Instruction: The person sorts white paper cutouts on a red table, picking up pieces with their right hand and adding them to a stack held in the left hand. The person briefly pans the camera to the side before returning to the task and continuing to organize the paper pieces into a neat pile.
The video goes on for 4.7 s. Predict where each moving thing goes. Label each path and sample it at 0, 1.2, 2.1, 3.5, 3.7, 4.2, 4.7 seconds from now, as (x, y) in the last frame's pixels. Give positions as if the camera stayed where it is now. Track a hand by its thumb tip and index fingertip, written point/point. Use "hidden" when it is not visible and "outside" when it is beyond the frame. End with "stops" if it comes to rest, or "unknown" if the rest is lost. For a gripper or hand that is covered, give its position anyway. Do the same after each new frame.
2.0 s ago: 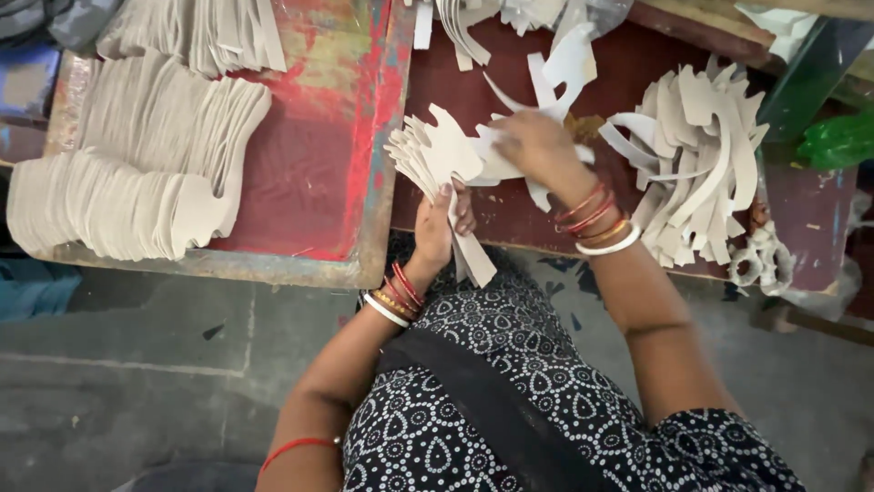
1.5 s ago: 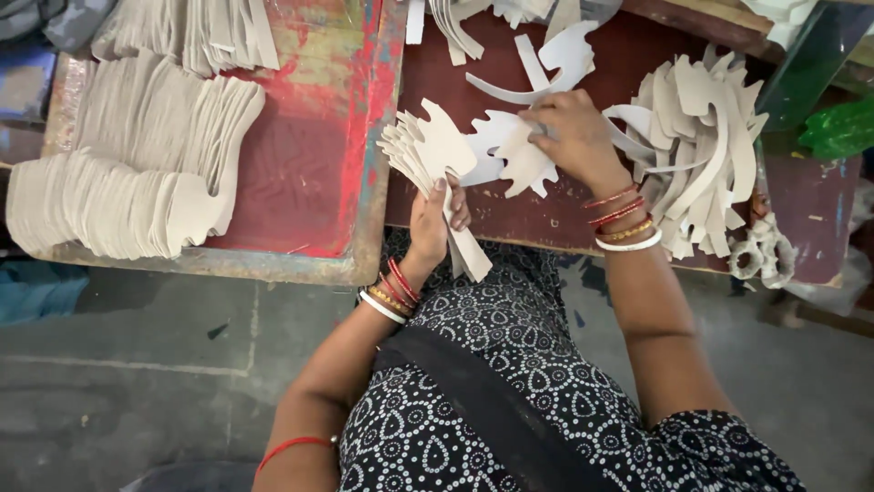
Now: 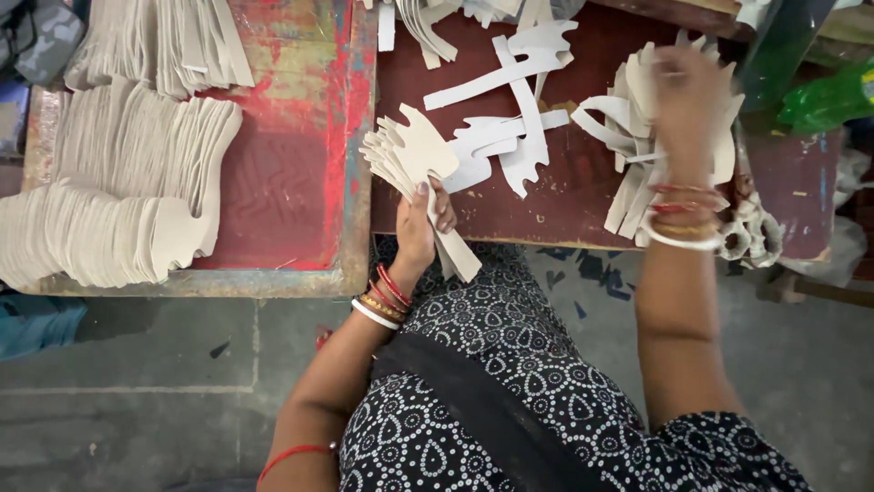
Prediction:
white paper cutout: (533, 52) (419, 152) hidden hidden hidden hidden hidden
white paper cutout: (494, 133) (494, 133) (539, 10) hidden hidden hidden hidden
white paper cutout: (524, 150) (524, 150) (524, 150) (507, 142) (504, 124) (717, 49) (696, 79)
right hand: (649, 74)/(652, 58) (499, 170)/(476, 164) (514, 42)/(502, 38) (535, 125)/(514, 116) (528, 122)/(524, 109) (744, 78)/(755, 69) (713, 121)/(716, 84)

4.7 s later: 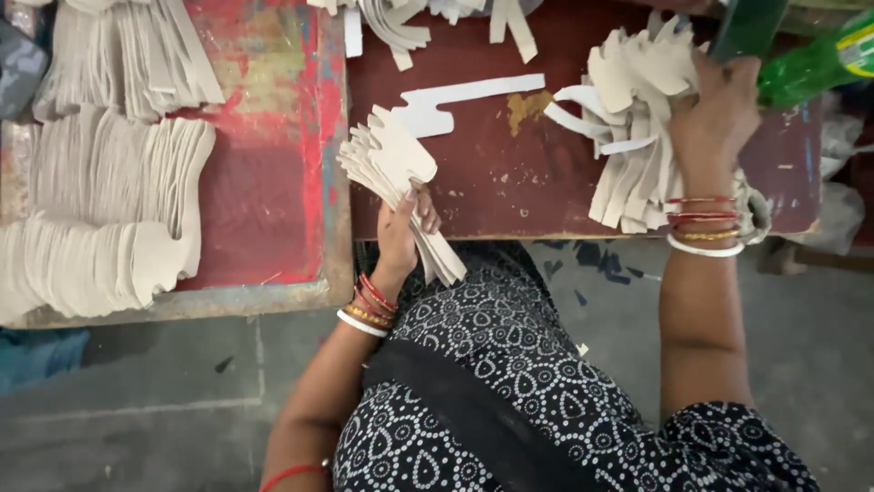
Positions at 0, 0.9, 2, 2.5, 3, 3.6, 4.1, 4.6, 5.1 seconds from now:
white paper cutout: (666, 63) (645, 75) (645, 75) (645, 75) (645, 75) hidden hidden hidden hidden
white paper cutout: (427, 111) (432, 90) (390, 149) hidden hidden hidden hidden hidden hidden
white paper cutout: hidden hidden hidden (454, 95) (460, 100) (628, 38) (625, 61) stops
white paper cutout: hidden hidden hidden hidden hidden (467, 100) (467, 102) (409, 154) (407, 147)
right hand: (690, 104)/(690, 66) (467, 121)/(480, 107) (421, 82)/(404, 74) (531, 175)/(530, 154) (494, 130)/(505, 116) (659, 83)/(660, 60) (493, 123)/(508, 106) (438, 185)/(440, 174) (493, 125)/(509, 112)

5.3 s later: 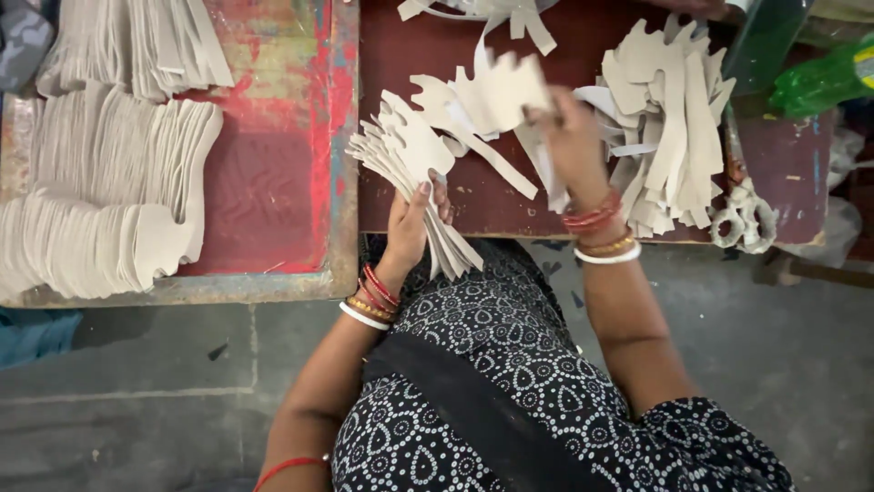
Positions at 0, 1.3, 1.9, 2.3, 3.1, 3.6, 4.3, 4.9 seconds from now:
white paper cutout: (513, 87) (557, 62) (557, 62) (557, 62) (431, 135) (405, 143) hidden hidden
white paper cutout: hidden (614, 50) (669, 59) hidden hidden hidden hidden hidden
white paper cutout: hidden (498, 108) (480, 142) (613, 45) (645, 59) stops
white paper cutout: (437, 104) (437, 104) (437, 104) (437, 104) (437, 104) (437, 106) (426, 122) (415, 139)
white paper cutout: hidden hidden hidden hidden hidden hidden (525, 93) (518, 111)
right hand: (537, 114)/(539, 96) (640, 77)/(657, 36) (514, 159)/(526, 144) (630, 92)/(647, 81) (467, 187)/(469, 182) (457, 143)/(465, 127) (551, 116)/(546, 103) (442, 194)/(435, 172)

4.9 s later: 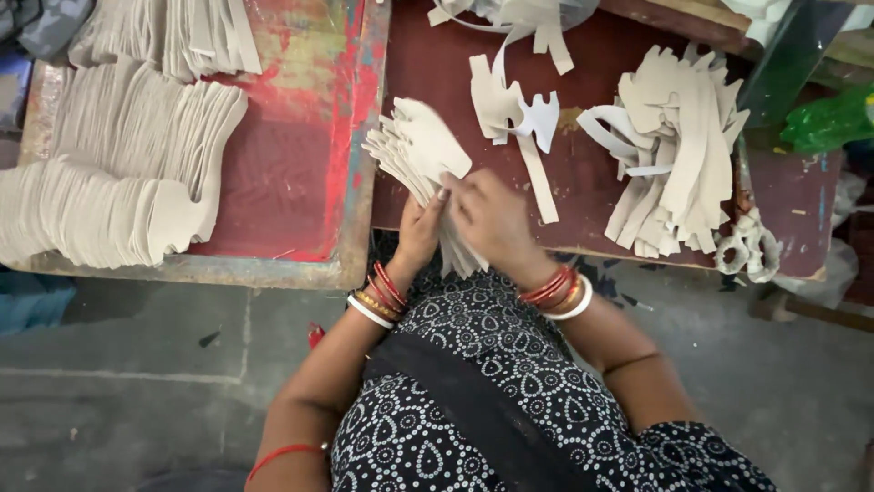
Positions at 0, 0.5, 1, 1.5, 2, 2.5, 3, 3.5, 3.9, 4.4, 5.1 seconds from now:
fanned bundle of paper cutouts: (423, 169) (425, 169) (424, 168) (427, 168) (424, 171) (424, 170) (427, 170) (418, 170) (419, 171) (428, 168) (451, 161)
white paper cutout: (539, 120) (535, 112) (544, 118) (564, 113) (731, 104) (731, 104) (731, 104) (731, 104) (731, 104) (731, 104) hidden
white paper cutout: (497, 98) (497, 98) (497, 98) (497, 98) (497, 98) (482, 116) (477, 126) (467, 128) (660, 70) (669, 81) hidden
white paper cutout: hidden hidden hidden hidden hidden hidden hidden hidden (463, 128) (474, 119) (499, 123)
left hand: (442, 191)/(450, 179) (441, 186)/(450, 179) (441, 187)/(450, 181) (444, 189)/(449, 184) (442, 192)/(449, 187) (443, 194)/(450, 187) (444, 193)/(451, 185) (440, 192)/(447, 186) (439, 192)/(447, 185) (447, 194)/(453, 184) (463, 179)/(463, 164)
right hand: (456, 195)/(451, 173) (516, 132)/(515, 123) (554, 149)/(564, 141) (590, 164)/(600, 107) (603, 131)/(610, 120) (510, 138)/(520, 131) (487, 158)/(497, 127) (480, 132)/(492, 125) (659, 85)/(688, 55) (491, 138)/(504, 128) (489, 111)/(497, 93)

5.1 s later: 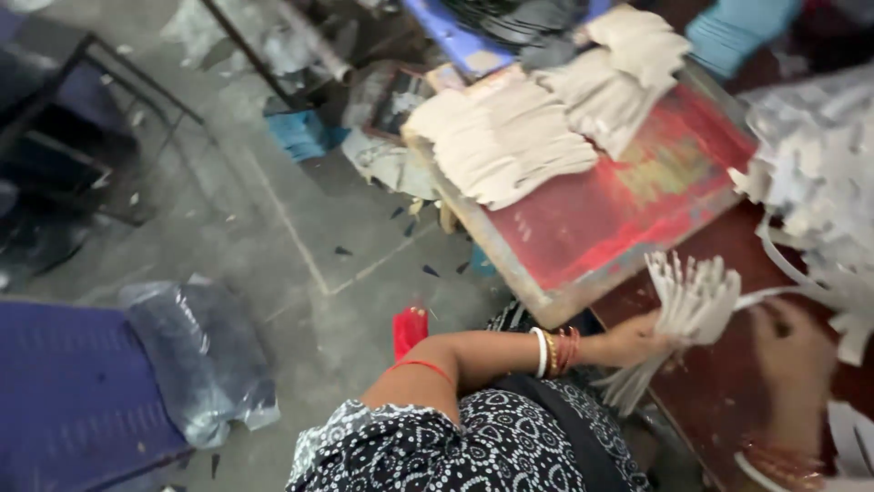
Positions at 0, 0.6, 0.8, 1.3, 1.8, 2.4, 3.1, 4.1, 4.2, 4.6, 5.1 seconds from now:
fanned bundle of paper cutouts: (683, 317) (696, 322) (697, 317) (701, 316) (699, 315) (699, 330) (707, 329) hidden hidden hidden (713, 291)
white paper cutout: (748, 329) (747, 341) (759, 341) (777, 321) (775, 324) (776, 323) (800, 308) (807, 263) stops
left hand: (681, 338)/(690, 328) (693, 344)/(695, 343) (698, 340)/(691, 344) (699, 339)/(697, 337) (696, 344)/(698, 341) (697, 357)/(701, 352) (697, 359)/(693, 355) unknown
right hand: (753, 314)/(770, 307) (764, 295)/(789, 306) (769, 302)/(788, 312) (774, 303)/(788, 313) (777, 301)/(788, 307) (783, 308)/(786, 311) (787, 306)/(787, 310) (771, 283)/(775, 277) (769, 280)/(773, 273) unknown

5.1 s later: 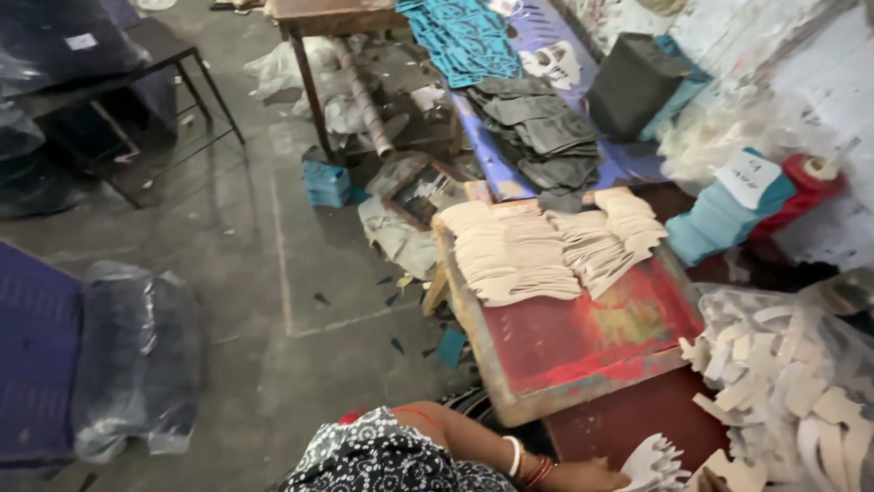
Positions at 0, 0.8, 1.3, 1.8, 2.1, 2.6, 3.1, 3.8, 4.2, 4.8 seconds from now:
fanned bundle of paper cutouts: (653, 467) (628, 477) (627, 450) (635, 460) (653, 484) (652, 480) (630, 445) (631, 443) (639, 449) (638, 445)
white paper cutout: (731, 473) outside outside outside outside outside hidden hidden hidden hidden
white paper cutout: hidden hidden hidden hidden hidden hidden hidden outside (788, 466) (731, 486)
left hand: outside/(624, 491) outside (630, 473)/(632, 470) (640, 480)/(644, 480) outside outside (629, 481)/(634, 466) (632, 473)/(635, 461) stops
right hand: (640, 457)/(648, 434) outside outside outside outside outside outside outside (747, 462)/(782, 464) outside/(704, 481)

